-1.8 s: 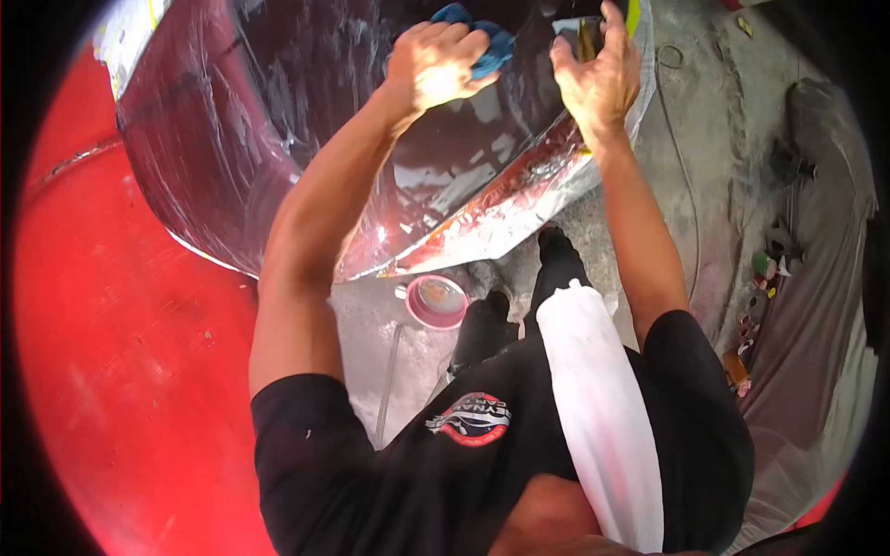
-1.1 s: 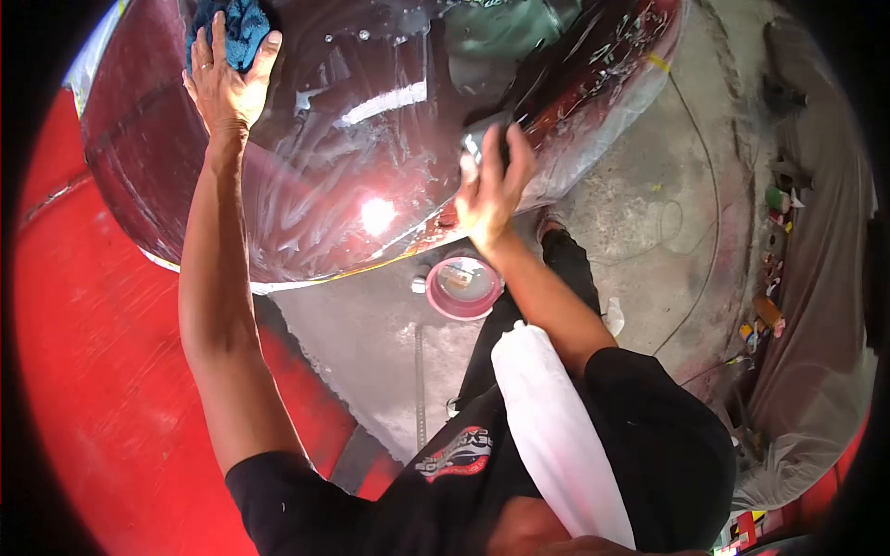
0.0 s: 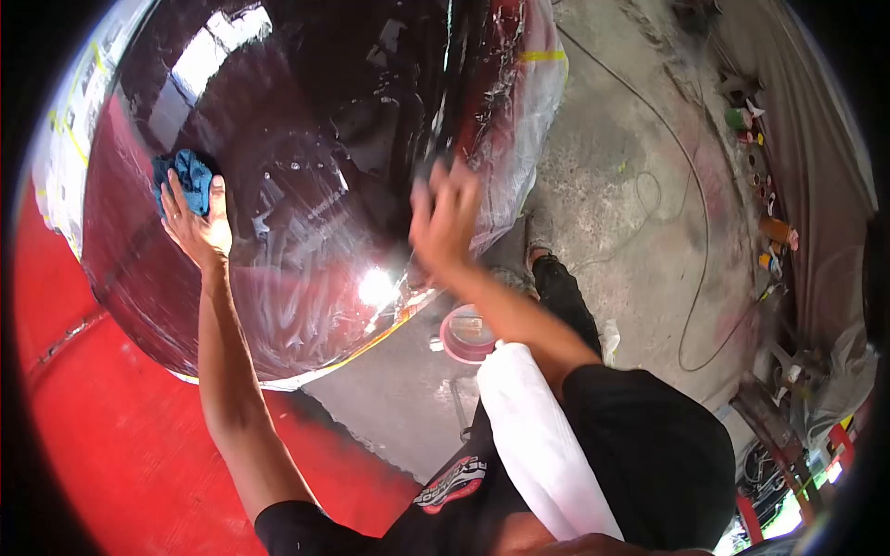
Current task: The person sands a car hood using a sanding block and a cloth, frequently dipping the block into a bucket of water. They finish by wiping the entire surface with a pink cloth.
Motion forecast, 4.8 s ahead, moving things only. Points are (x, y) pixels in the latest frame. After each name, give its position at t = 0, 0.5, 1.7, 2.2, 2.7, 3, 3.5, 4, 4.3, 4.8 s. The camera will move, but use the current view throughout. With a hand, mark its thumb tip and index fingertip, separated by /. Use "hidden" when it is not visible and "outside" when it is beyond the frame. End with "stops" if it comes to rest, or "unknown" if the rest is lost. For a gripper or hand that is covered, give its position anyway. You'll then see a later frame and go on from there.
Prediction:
blue cloth: (185, 181) (185, 183) (181, 191) (195, 204) (186, 191) (183, 182) stops
sanding block with sandpaper: (437, 171) (343, 62) (290, 71) (394, 50) (405, 256) (426, 182) (424, 174) outside (441, 17) outside
right hand: (417, 181)/(435, 160) (339, 81)/(329, 57) (297, 87)/(288, 65) (383, 65)/(405, 35) (395, 267)/(402, 249) (413, 192)/(432, 176) (404, 195)/(422, 170) outside (432, 32)/(436, 14) outside

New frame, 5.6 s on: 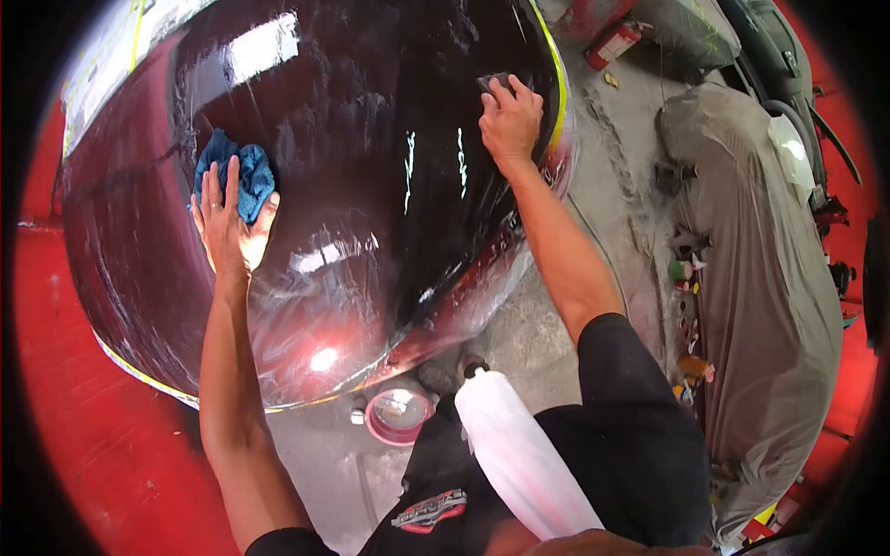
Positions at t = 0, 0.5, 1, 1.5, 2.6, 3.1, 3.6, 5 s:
sanding block with sandpaper: (496, 85) (451, 173) (418, 231) (390, 174) (427, 161) (424, 268) (436, 235) (464, 38)
right hand: (486, 105)/(491, 88) (439, 188)/(450, 168) (409, 245)/(420, 223) (391, 191)/(391, 165) (417, 178)/(428, 157) (415, 284)/(422, 269) (430, 252)/(439, 232) (459, 46)/(463, 36)

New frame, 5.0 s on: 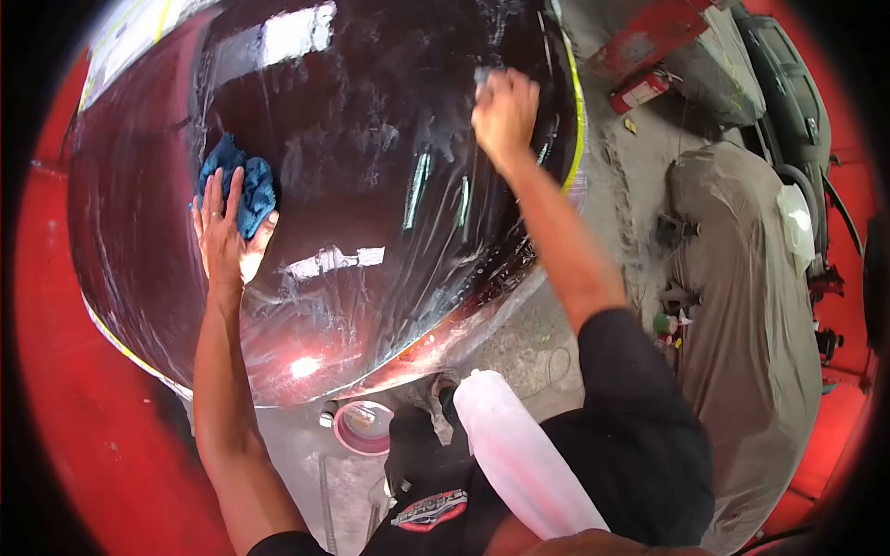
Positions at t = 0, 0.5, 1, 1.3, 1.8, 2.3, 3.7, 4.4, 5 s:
blue cloth: (241, 183) (254, 101) (259, 91) (257, 89) (258, 89) (259, 89) (248, 101) stops
sanding block with sandpaper: (489, 79) (449, 41) (439, 31) (401, 148) (444, 81) (484, 60) (497, 186) (530, 136) (494, 173)
left hand: (274, 210)/(239, 164) (301, 116)/(258, 78) (300, 108)/(261, 69) (300, 104)/(262, 64) unknown
right hand: (483, 87)/(489, 77) (444, 50)/(450, 50) (429, 51)/(434, 40) (399, 169)/(401, 145) (436, 93)/(444, 80) (474, 65)/(483, 59) (500, 173)/(507, 165) (557, 26)/(560, 19) (556, 27)/(558, 23)

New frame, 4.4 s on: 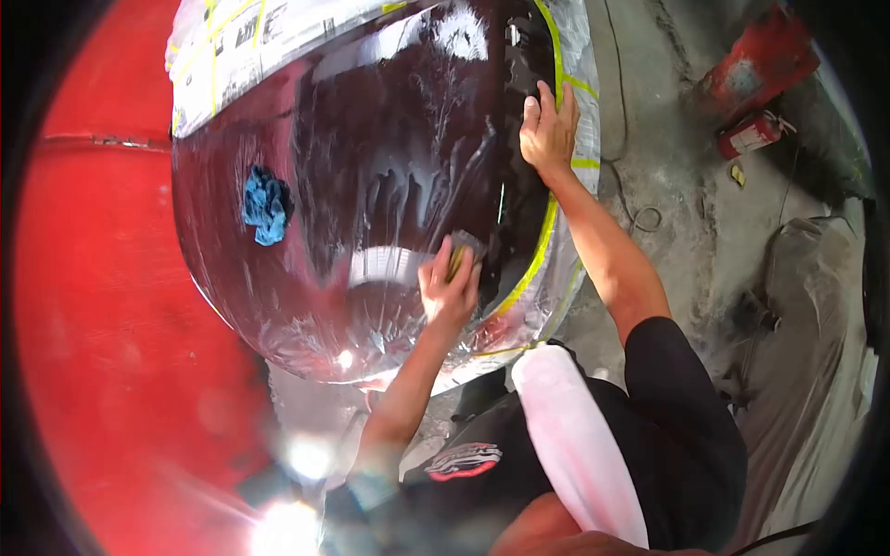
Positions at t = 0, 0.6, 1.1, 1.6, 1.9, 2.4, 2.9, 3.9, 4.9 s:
sanding block with sandpaper: (462, 254) (439, 277) (457, 203) (446, 264) (489, 67) (477, 115) (405, 158) (377, 257) (396, 207)
left hand: (468, 263)/(461, 246) (454, 279)/(449, 261) (466, 214)/(469, 190) (458, 258)/(452, 239) (500, 100)/(504, 81) (485, 139)/(487, 118) (416, 173)/(411, 155) (388, 235)/(385, 220) (409, 188)/(411, 172)

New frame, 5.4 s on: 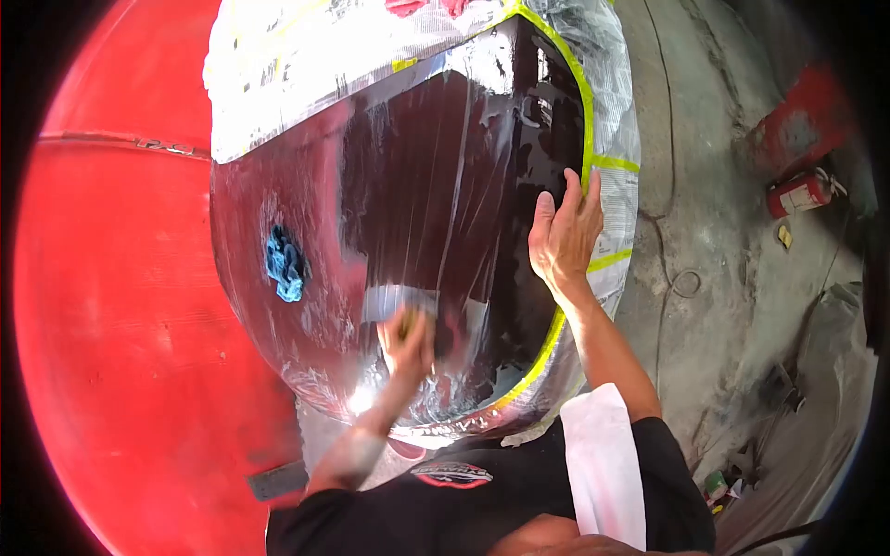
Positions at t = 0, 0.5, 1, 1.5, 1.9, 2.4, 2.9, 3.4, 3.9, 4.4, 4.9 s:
sanding block with sandpaper: (412, 317) (420, 301) (460, 292) (495, 127) (491, 144) (456, 257) (447, 235) (415, 238) (398, 255) (403, 189) (434, 156)
left hand: (423, 277)/(425, 262) (433, 271)/(427, 254) (472, 269)/(472, 247) (511, 118)/(517, 97) (503, 145)/(509, 122) (473, 234)/(479, 212) (460, 246)/(461, 224) (431, 257)/(428, 241) (410, 243)/(404, 223) (419, 196)/(417, 178) (440, 171)/(444, 151)

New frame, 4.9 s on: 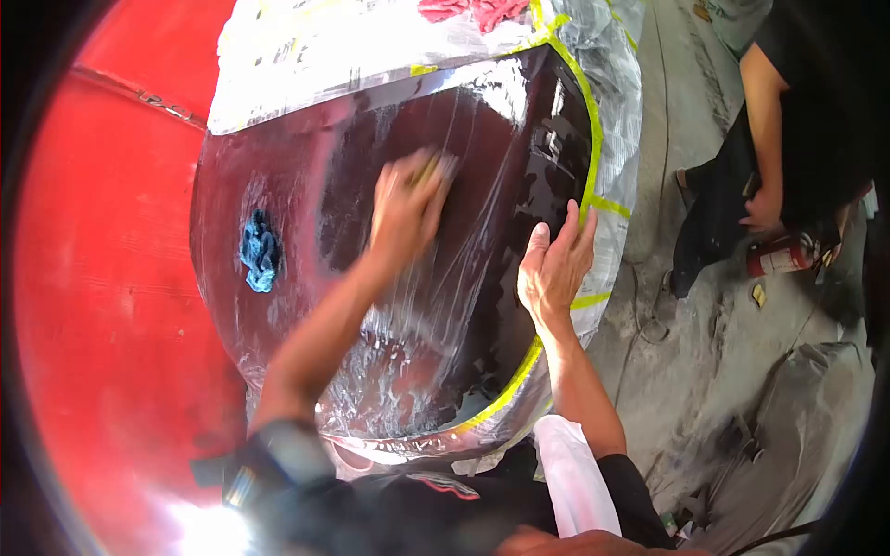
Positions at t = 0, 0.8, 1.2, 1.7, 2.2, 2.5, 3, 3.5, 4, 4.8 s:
blue cloth: (259, 250) (259, 250) (259, 250) (259, 250) (259, 250) (290, 257) (486, 255) (433, 110) (432, 98) hidden
sanding block with sandpaper: (435, 167) (453, 328) (527, 89) (375, 396) (460, 378) (462, 386) (501, 282) (550, 163) (550, 50) (535, 58)
left hand: (439, 184)/(446, 164) (469, 284)/(475, 262) (545, 121)/(542, 98) (391, 402)/(372, 383) (258, 281)/(236, 269) (308, 250)/(288, 226) (523, 201)/(497, 206) (468, 122)/(425, 85) (467, 107)/(426, 74) unknown
right hand: (539, 224)/(576, 200) (546, 222)/(580, 199) (550, 226)/(584, 205) (476, 296)/(492, 275) (463, 386)/(466, 353) (440, 380)/(472, 367) (491, 306)/(507, 283) (547, 177)/(558, 151) (548, 80)/(540, 54) (540, 91)/(536, 69)

